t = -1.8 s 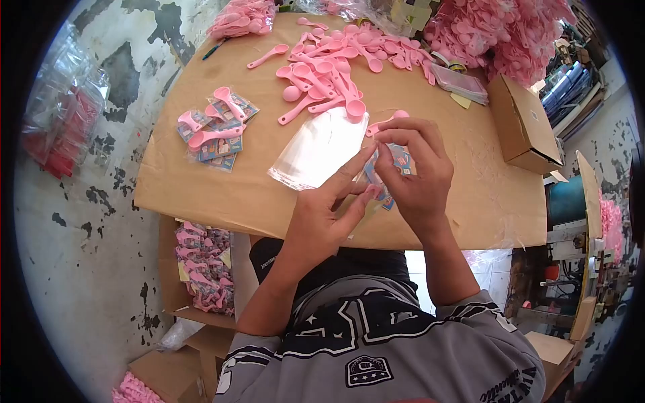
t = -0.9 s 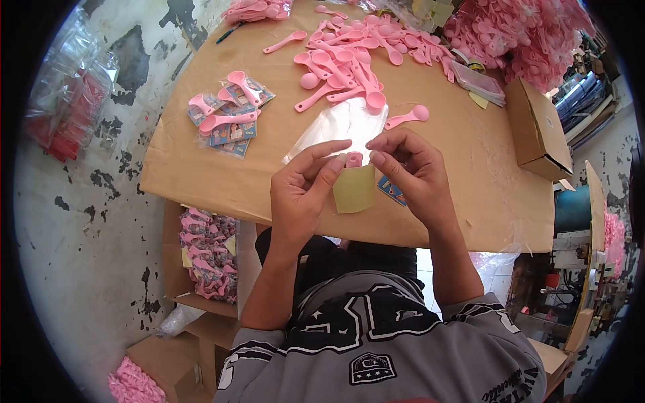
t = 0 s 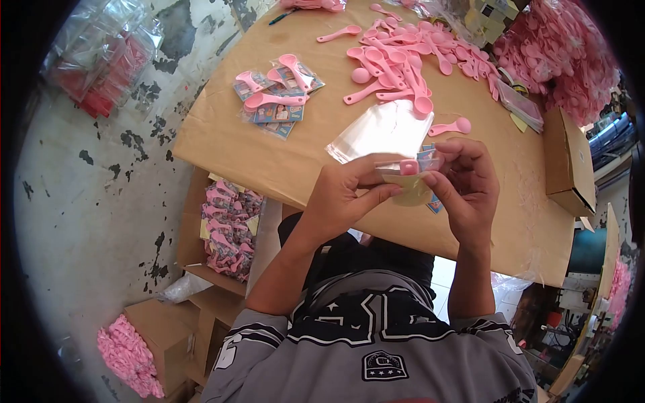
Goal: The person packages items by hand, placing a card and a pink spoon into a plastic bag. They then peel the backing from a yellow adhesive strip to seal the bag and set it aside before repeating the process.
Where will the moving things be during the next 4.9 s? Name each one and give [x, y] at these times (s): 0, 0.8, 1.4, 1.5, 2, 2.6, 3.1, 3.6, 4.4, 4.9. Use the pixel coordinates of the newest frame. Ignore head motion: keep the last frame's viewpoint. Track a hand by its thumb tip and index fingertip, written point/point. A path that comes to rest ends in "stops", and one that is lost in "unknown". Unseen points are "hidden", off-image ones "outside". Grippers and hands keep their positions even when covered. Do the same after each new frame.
clear packet with card and pink spoon: [410, 179] [303, 90] stops
left hand: [398, 189]/[407, 156] [279, 124]/[283, 94] [282, 135]/[288, 117] [283, 137]/[289, 119] [303, 157]/[311, 137] [325, 187]/[339, 172] [358, 223]/[371, 207] [374, 233]/[381, 221] [368, 169]/[382, 158] [397, 168]/[412, 159]
right hand: [429, 175]/[441, 147] [497, 183]/[496, 161] [504, 194]/[496, 173] [501, 184]/[504, 165] [446, 221]/[438, 225] [349, 289]/[346, 278] [356, 241]/[357, 239] [350, 243]/[357, 243] [357, 207]/[363, 205] [398, 232]/[402, 234]

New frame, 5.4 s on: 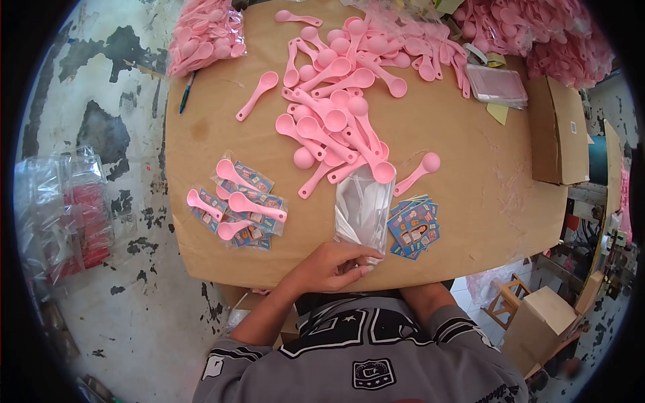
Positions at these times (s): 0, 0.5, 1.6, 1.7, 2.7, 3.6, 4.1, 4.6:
blue picture card with yellow back: [415, 228] [415, 228] [415, 228] [415, 228] [415, 228] [415, 228] [413, 227] [439, 213]
clear plastic bag: hidden hidden hidden hidden hidden hidden [355, 222] [321, 243]
left hand: [365, 270]/[379, 255] [364, 271]/[379, 256] [349, 282]/[359, 271] [349, 276]/[358, 264] [343, 283]/[348, 266] [337, 225]/[323, 221] [341, 228]/[323, 228] [317, 242]/[310, 235]
right hand: [366, 242]/[372, 236] [344, 247]/[350, 238] [339, 221]/[344, 209] [338, 223]/[344, 212] [358, 230]/[361, 217] [432, 276]/[433, 266] [428, 248]/[448, 232] [441, 233]/[447, 230]

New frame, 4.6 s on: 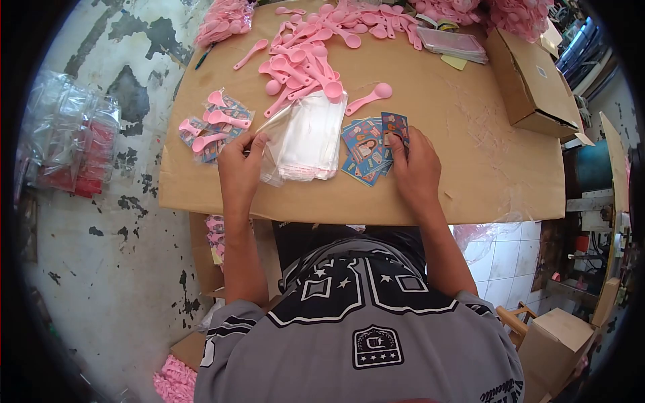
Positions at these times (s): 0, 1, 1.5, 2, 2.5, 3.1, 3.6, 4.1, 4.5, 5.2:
pink plastic spoon: [370, 98] [370, 98] [370, 98] [370, 98] [370, 98] [370, 98] [370, 98] [354, 109] [371, 89] [327, 134]
blue picture card with yellow back: [395, 132] [344, 132] [338, 122] [344, 115] [347, 122] [335, 137] [302, 128] [276, 133] [272, 138] [284, 118]
clear plastic bag: [270, 144] [288, 133] [244, 115] [303, 109] [353, 127] [340, 144] [316, 139] [274, 137] [280, 143] [289, 122]
left hand: [265, 137]/[263, 139] [285, 146]/[292, 149] [239, 123]/[246, 113] [306, 106]/[313, 96] [341, 120]/[346, 112] [311, 105]/[303, 74] [288, 106]/[302, 87] [239, 108]/[254, 101] [240, 109]/[256, 104] [252, 96]/[277, 84]
right hand: [391, 136]/[403, 143] [339, 146]/[347, 141] [335, 137]/[340, 130] [345, 121]/[343, 120] [373, 129]/[373, 126] [348, 141]/[350, 140] [324, 141]/[341, 133] [361, 116]/[347, 104] [385, 101]/[368, 85] [363, 146]/[362, 142]

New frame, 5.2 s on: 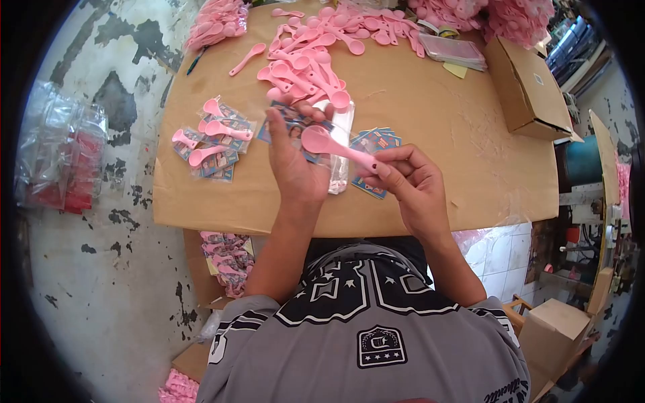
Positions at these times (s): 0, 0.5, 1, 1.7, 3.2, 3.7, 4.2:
pink plastic spoon: [339, 149] [326, 134] [355, 132] hidden hidden [372, 157] [231, 87]
blue picture card with yellow back: [295, 133] [335, 148] [358, 154] [361, 183] [366, 182] [364, 169] [234, 94]
clear plastic bag: [305, 139] [347, 158] [361, 168] [362, 175] [368, 186] [365, 168] [235, 92]
left hand: [265, 111]/[290, 98] [310, 120]/[338, 112] [354, 123]/[381, 120] [366, 164]/[358, 125] [331, 172]/[334, 165] [339, 177]/[347, 147] [282, 144]/[268, 148]
right hand: [383, 165]/[380, 159] [353, 174]/[364, 140] [382, 172]/[365, 169] [389, 143]/[393, 123] [382, 160]/[373, 158] [371, 168]/[374, 140] [382, 163]/[401, 152]

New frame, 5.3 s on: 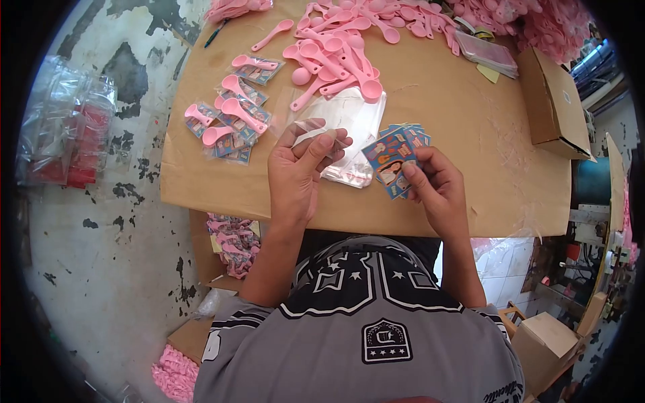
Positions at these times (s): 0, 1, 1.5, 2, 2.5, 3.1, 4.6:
blue picture card with yellow back: [390, 157] [374, 151] [355, 162] [302, 149] [280, 164] [278, 130] [381, 170]
clear plastic bag: [321, 139] [387, 161] [366, 172] [309, 158] [286, 175] [286, 134] [397, 195]
pink plastic spoon: hidden hidden hidden hidden [362, 49] [373, 172] [380, 152]
left hand: [325, 137]/[320, 119] [386, 165]/[384, 140] [342, 141]/[341, 102] [287, 129]/[297, 107] [255, 147]/[272, 121] [245, 114]/[264, 91] [347, 128]/[376, 121]
right hand: [408, 166]/[404, 158] [403, 153]/[402, 143] [380, 171]/[383, 168] [367, 185]/[364, 181] [365, 64]/[375, 52] [399, 186]/[387, 176] [394, 187]/[383, 175]

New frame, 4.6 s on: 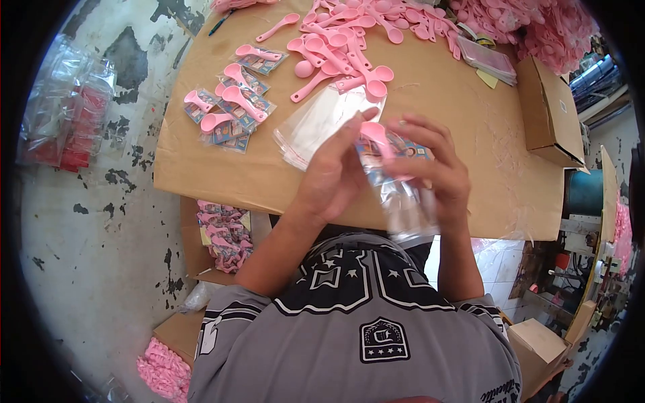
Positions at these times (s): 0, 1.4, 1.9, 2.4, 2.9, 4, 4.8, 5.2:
blue picture card with yellow back: [381, 161] [397, 159] [377, 176] [386, 184] [376, 194] [198, 110] stops
clear plastic bag: [396, 186] [402, 154] [382, 168] [387, 179] [378, 195] [199, 106] stops
pink plastic spoon: [381, 144] hidden hidden [382, 214] [370, 226] [198, 102] stops
blue picture card with yellow back: [411, 151] [411, 151] [411, 151] [411, 151] [411, 151] [403, 147] [442, 154] [447, 160]
clear plastic bag: hidden hidden hidden hidden [323, 128] [309, 120] [321, 122] [333, 119]
left hand: [349, 119]/[377, 115] [404, 179]/[400, 131] [394, 157]/[396, 142] [388, 167]/[391, 152] [361, 181]/[359, 176] [300, 121]/[292, 102] [308, 109]/[298, 111] [324, 103]/[315, 91]
right hand: [394, 179]/[384, 164] [420, 137]/[426, 125] [454, 159]/[450, 151] [429, 162]/[420, 157] [410, 172]/[403, 169] [414, 162]/[434, 157] [445, 163]/[449, 166] [448, 170]/[452, 166]

